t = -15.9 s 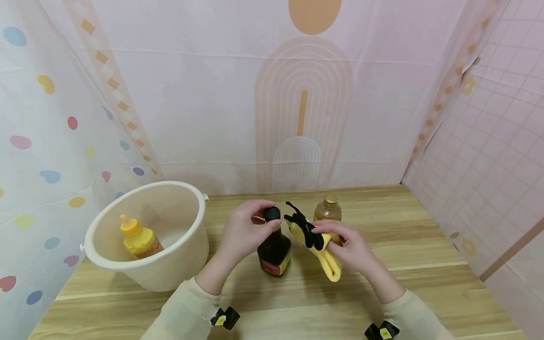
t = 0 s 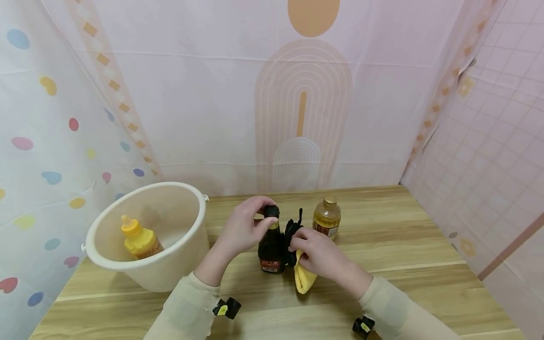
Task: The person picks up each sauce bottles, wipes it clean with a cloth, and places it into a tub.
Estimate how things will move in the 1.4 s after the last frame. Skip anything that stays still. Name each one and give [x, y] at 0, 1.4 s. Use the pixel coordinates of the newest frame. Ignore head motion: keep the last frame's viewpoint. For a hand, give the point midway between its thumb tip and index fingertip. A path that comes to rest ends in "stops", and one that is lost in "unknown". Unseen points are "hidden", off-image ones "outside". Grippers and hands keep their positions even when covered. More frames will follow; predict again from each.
right hand: [285, 249] [282, 262]

